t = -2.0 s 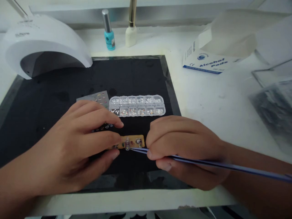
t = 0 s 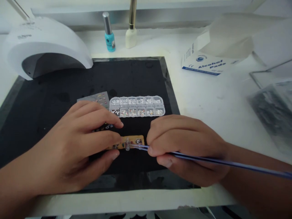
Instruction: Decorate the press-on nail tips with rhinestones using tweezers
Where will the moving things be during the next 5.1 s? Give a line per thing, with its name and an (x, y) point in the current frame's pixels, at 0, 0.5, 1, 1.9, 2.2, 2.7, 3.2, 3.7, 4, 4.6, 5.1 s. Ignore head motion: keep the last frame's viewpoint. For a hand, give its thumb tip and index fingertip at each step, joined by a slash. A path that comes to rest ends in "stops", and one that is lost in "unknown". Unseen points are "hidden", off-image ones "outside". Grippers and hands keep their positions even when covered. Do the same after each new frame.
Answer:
purple tweezers: (211, 160) (207, 156) (207, 150) (206, 145) (206, 147) (206, 145) (208, 145) (205, 145) stops
right hand: (154, 152)/(152, 158) (152, 148)/(148, 152) (152, 146)/(149, 150) (153, 143)/(151, 150) (153, 143)/(150, 150) (152, 143)/(150, 150) (154, 143)/(153, 150) (153, 143)/(151, 149) (154, 142)/(152, 150) stops

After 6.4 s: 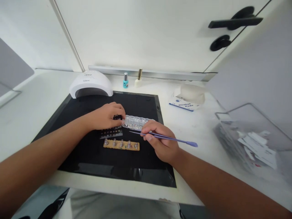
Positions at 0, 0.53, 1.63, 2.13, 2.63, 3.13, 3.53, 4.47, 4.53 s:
purple tweezers: (163, 137) (160, 125) (154, 122) (152, 120) (151, 121) (151, 123) (150, 123) (151, 119) (152, 118)
left hand: (123, 121)/(123, 121) (133, 116)/(131, 118) (130, 121)/(129, 123) stops
right hand: (145, 133)/(142, 135) (147, 122)/(144, 125) (137, 124)/(138, 129) (134, 124)/(134, 127) (133, 124)/(133, 129) (132, 126)/(133, 130) (132, 126)/(132, 130) (135, 125)/(135, 128) (136, 124)/(136, 128)

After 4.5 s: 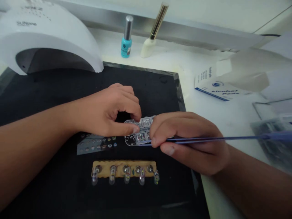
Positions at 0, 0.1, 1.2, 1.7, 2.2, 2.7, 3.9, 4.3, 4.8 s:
purple tweezers: (205, 139) (213, 141) hidden hidden hidden hidden hidden (275, 166) (244, 144)
clear rhinestone compartment case: (149, 130) (149, 130) (161, 151) (161, 151) (161, 151) (161, 151) (161, 151) (169, 151) (162, 143)
left hand: (139, 127)/(136, 127) (139, 127)/(136, 126) (117, 187)/(129, 202) (126, 198)/(125, 218) (122, 188)/(142, 200) (125, 191)/(127, 205) (120, 198)/(140, 206) (118, 170)/(131, 169) (126, 136)/(130, 138)
right hand: (156, 145)/(156, 152) (160, 146)/(160, 154) outside outside outside outside (221, 180)/(206, 182) (207, 151)/(197, 153) (201, 136)/(192, 141)

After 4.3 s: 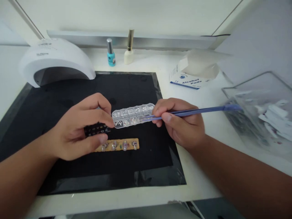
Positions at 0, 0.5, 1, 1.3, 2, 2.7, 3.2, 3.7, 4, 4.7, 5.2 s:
purple tweezers: (188, 112) (181, 107) (173, 114) (172, 114) (169, 113) (172, 112) (171, 112) (177, 117) (189, 128) (172, 118) (167, 119)
left hand: (106, 133)/(113, 130) (113, 117)/(116, 119) (116, 122)/(116, 127) (116, 123)/(116, 127) (114, 123)/(116, 129) (131, 125)/(123, 125) (131, 112)/(125, 117) (130, 111)/(126, 116) (129, 111)/(126, 114) (131, 112)/(125, 116) (131, 112)/(125, 117)
right hand: (158, 113)/(155, 117) (157, 106)/(155, 113) (149, 118)/(149, 121) (148, 119)/(148, 121) (148, 118)/(147, 121) (151, 117)/(149, 121) (148, 117)/(148, 122) (150, 116)/(147, 121) (154, 127)/(152, 132) (142, 116)/(142, 125) (138, 117)/(138, 124)

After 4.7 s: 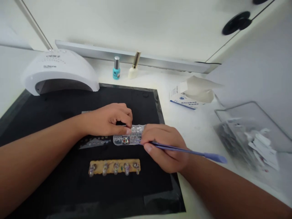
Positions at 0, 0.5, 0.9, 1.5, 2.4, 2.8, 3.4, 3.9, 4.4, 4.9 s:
purple tweezers: (176, 149) (170, 148) (167, 153) (167, 150) (162, 151) (161, 151) (159, 153) (160, 147) (160, 137) (163, 133)
right hand: (145, 141)/(145, 151) (140, 140)/(140, 148) (136, 140)/(139, 150) (135, 138)/(136, 147) (133, 137)/(131, 146) (134, 138)/(131, 146) (132, 138)/(131, 148) (132, 136)/(131, 146) (133, 135)/(131, 142) (135, 133)/(135, 141)

